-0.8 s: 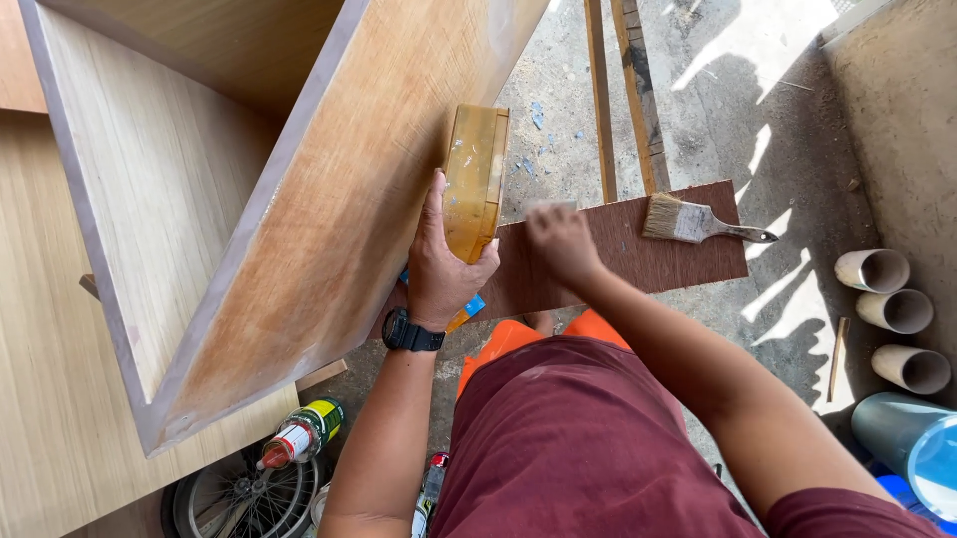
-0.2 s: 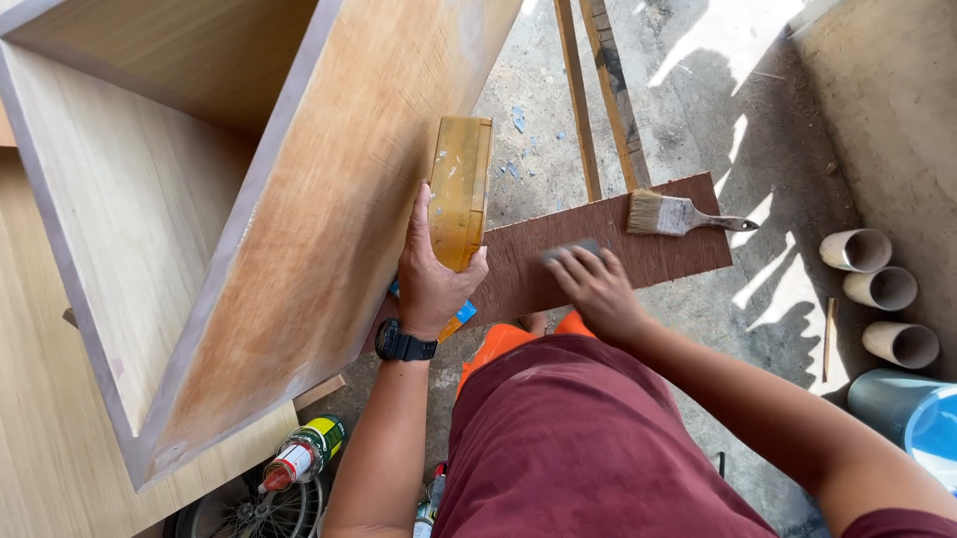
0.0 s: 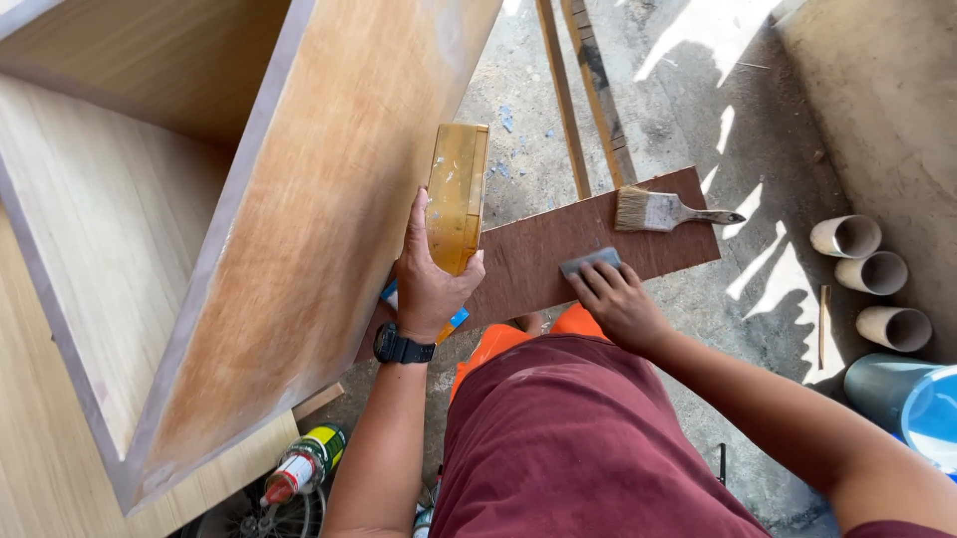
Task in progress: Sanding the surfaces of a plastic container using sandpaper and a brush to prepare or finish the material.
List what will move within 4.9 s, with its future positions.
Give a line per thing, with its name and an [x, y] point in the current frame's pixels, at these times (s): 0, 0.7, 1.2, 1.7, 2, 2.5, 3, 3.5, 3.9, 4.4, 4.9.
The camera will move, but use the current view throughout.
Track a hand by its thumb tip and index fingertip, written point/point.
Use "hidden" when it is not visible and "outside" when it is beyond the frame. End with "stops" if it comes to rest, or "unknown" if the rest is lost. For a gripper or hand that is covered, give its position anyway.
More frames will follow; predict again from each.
yellow translucent plastic container: [456, 196] [480, 219] [509, 253] [512, 246] [534, 243] [555, 250] [539, 233] [561, 262] stops
dark sandpaper piece: [591, 265] [593, 253] [594, 245] [626, 232] [634, 191] [545, 265] [539, 252] [533, 274] [538, 285] [541, 257] [528, 288]
left hand: [477, 256]/[418, 187] [426, 249]/[394, 204] [449, 263]/[444, 220] [472, 260]/[447, 232] [494, 261]/[469, 250] [510, 260]/[489, 245] [514, 264]/[495, 248] [515, 285]/[504, 257] [517, 288]/[505, 258] [517, 278]/[505, 259] [522, 313]/[519, 292]
right hand: [589, 302]/[573, 277] [581, 191]/[577, 172] [604, 235]/[604, 211] [629, 228]/[634, 216] [638, 190]/[640, 178] [563, 275]/[540, 258] [554, 263]/[531, 240] [543, 276]/[530, 264] [552, 286]/[538, 269] [553, 260]/[537, 245] [528, 294]/[515, 274]

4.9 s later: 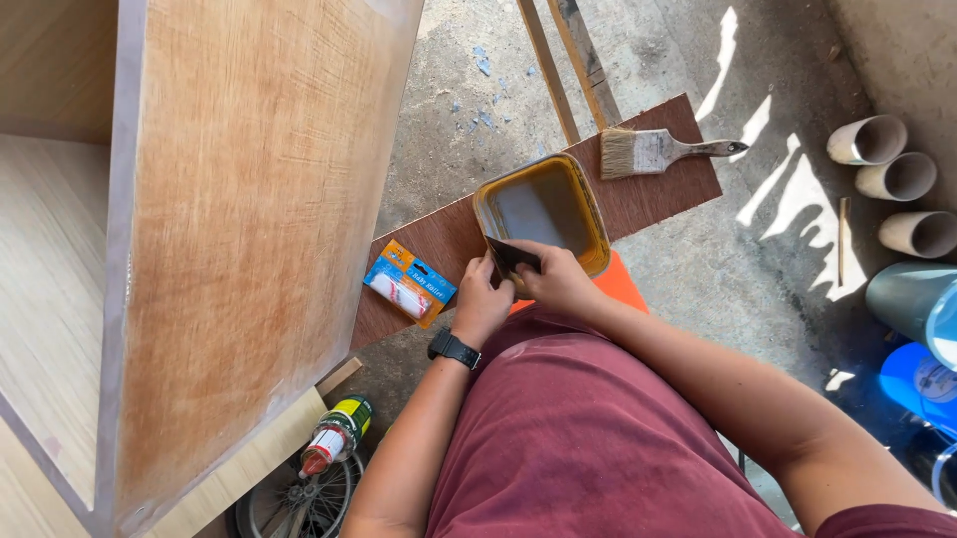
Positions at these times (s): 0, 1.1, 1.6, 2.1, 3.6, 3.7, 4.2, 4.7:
dark sandpaper piece: [511, 259] [513, 240] [511, 236] [511, 236] [513, 196] [517, 203] [509, 209] [509, 207]
left hand: [510, 283]/[506, 260] [496, 255]/[499, 227] [510, 252]/[508, 232] [502, 261]/[501, 235] [504, 253]/[506, 237] [500, 252]/[499, 229] [500, 244]/[496, 228] [497, 246]/[499, 237]
right hand: [511, 265]/[496, 244] [523, 251]/[523, 256] [519, 252]/[516, 260] [523, 248]/[525, 255] [519, 206]/[517, 194] [525, 209]/[524, 184] stops

